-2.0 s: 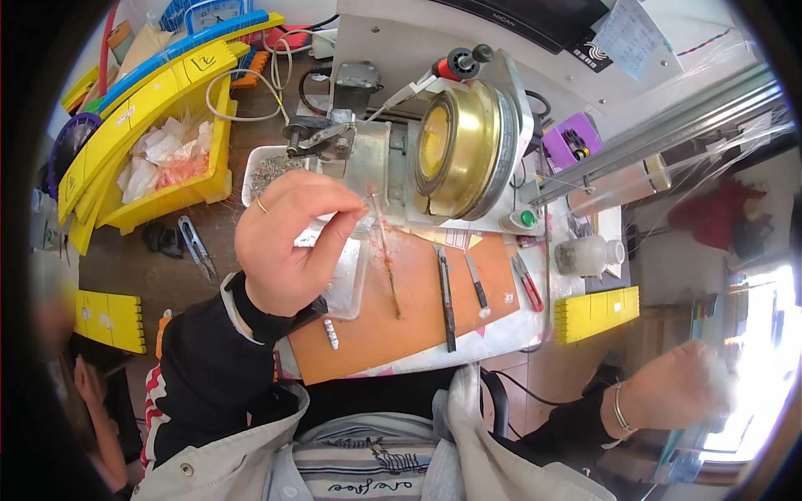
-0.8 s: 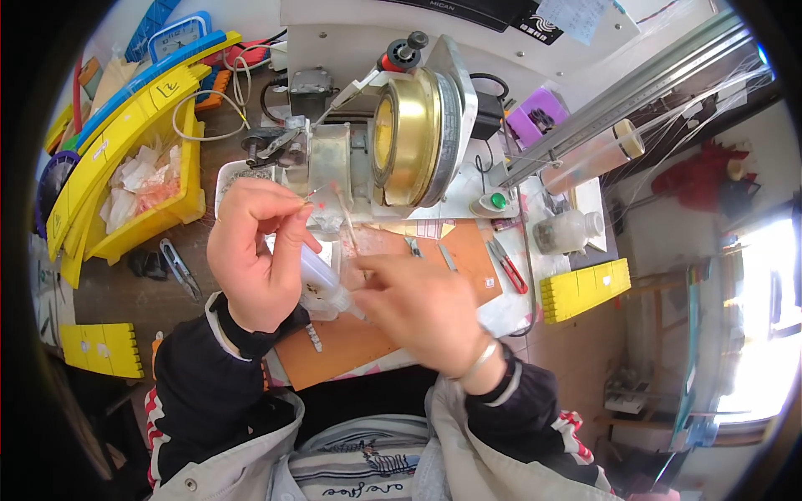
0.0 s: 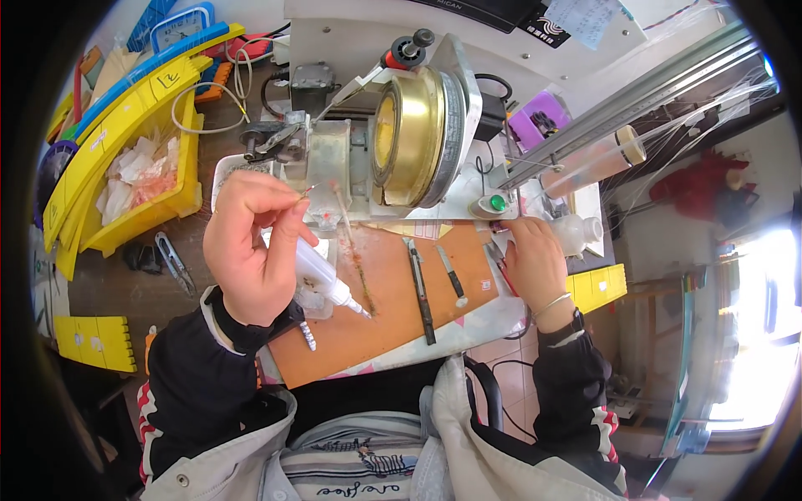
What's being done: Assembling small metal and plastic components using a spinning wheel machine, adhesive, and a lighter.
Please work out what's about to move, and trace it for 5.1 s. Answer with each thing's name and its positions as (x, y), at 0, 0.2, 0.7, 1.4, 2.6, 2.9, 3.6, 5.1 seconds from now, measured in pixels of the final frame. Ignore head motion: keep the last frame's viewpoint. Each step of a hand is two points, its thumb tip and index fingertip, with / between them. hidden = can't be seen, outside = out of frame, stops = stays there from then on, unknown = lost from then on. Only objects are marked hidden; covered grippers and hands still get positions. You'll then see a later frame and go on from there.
purple lighter: (499, 227) (499, 227) (499, 227) (499, 227) (553, 365) (411, 358) (396, 358) (396, 357)
small metal hook with red binding and line: (307, 192) (307, 192) (308, 189) (309, 191) (311, 180) stops
right hand: (515, 241)/(510, 225) (517, 245)/(509, 227) (527, 242)/(527, 219) (541, 241)/(543, 225) (541, 361)/(548, 345) (405, 360)/(397, 351) (406, 327)/(403, 376) (405, 328)/(399, 374)

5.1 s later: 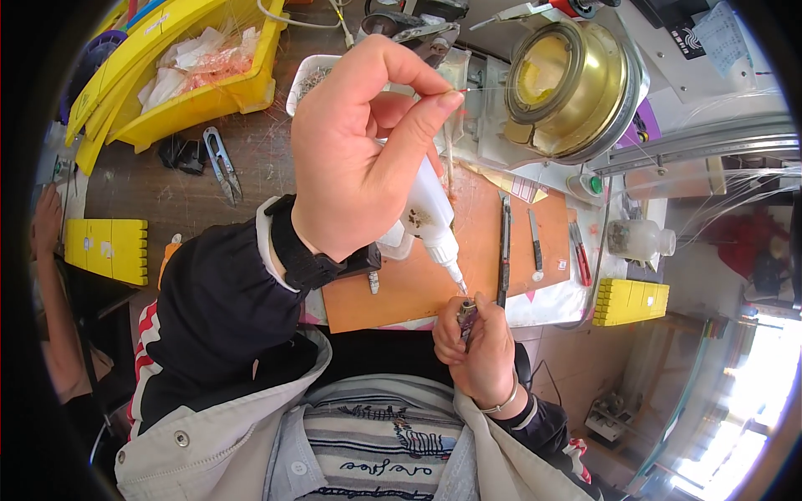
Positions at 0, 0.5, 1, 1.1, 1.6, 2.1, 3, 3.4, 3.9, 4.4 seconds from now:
white glue bottle with nozzle: (427, 208) (427, 208) (427, 208) (427, 208) (432, 211) (422, 205) (701, 306) (701, 309) (686, 276) (618, 266)
purple lighter: (466, 319) (468, 320) (467, 320) (466, 320) (573, 298) (567, 276) (553, 237) stops
small metal hook with red binding and line: (462, 90) (463, 90) (463, 90) (463, 90) (464, 93) (457, 104) (448, 110) (452, 109) (474, 138) (474, 138)
right hand: (480, 290)/(459, 339) (483, 287)/(460, 337) (483, 288)/(460, 337) (482, 288)/(459, 336) (599, 279)/(551, 264) (480, 262)/(498, 217) (707, 320)/(699, 291) (710, 324)/(693, 299) (709, 301)/(688, 254) (639, 287)/(630, 243)

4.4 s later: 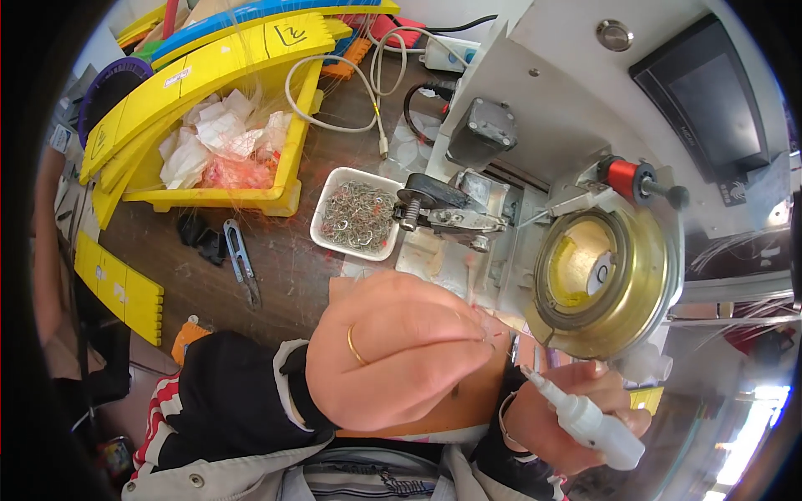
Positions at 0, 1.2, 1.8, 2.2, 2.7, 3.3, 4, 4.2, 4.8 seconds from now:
white glue bottle with nozzle: (597, 430) (588, 425) (588, 424) (591, 428) hidden (690, 371) (680, 376) stops
long black utility knife: (514, 352) (514, 352) (514, 352) (514, 352) (514, 352) (514, 352) (514, 352) (511, 384) (574, 425)
small metal hook with red binding and line: (494, 337) (503, 341) (504, 341) (505, 335) (470, 312) (456, 286) (476, 293) (481, 308) (487, 323)
left hand: (456, 346)/(482, 349) (466, 358)/(488, 356) (466, 357)/(488, 355) (464, 350)/(486, 350) (447, 311)/(462, 320) (431, 283)/(439, 287) (448, 296)/(455, 301) (450, 309)/(458, 316) (451, 318)/(468, 321)
right hand: (607, 452)/(615, 406) (602, 461)/(599, 427) (596, 467)/(600, 425) (617, 436)/(594, 430) outside/(670, 487) (683, 361)/(676, 355) (487, 398)/(502, 370) (504, 391)/(511, 364) (591, 455)/(573, 435)

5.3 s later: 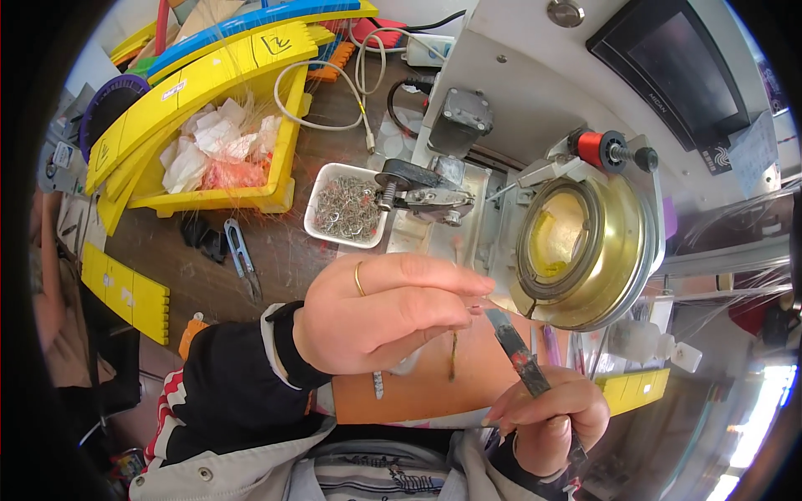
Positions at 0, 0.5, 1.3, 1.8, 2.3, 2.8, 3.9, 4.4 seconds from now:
long black utility knife: (534, 378) (521, 370) (542, 392) (510, 375) (494, 374) stops
small metal hook with red binding and line: (477, 309) (475, 305) (479, 324) (467, 291) (522, 212) hidden (609, 464) hidden
left hand: (435, 317)/(461, 314) (441, 314)/(460, 314) (447, 334)/(468, 331) (443, 299)/(457, 298) (497, 202)/(495, 193) (519, 229)/(527, 215) (593, 468)/(610, 470) (552, 490)/outside
right hand: (560, 427)/(525, 409) (541, 417)/(510, 395) (570, 420)/(540, 418) (526, 388)/(537, 361) (637, 301)/(654, 266) (552, 242)/(554, 226) (595, 468)/(607, 460) (683, 377)/(710, 370)

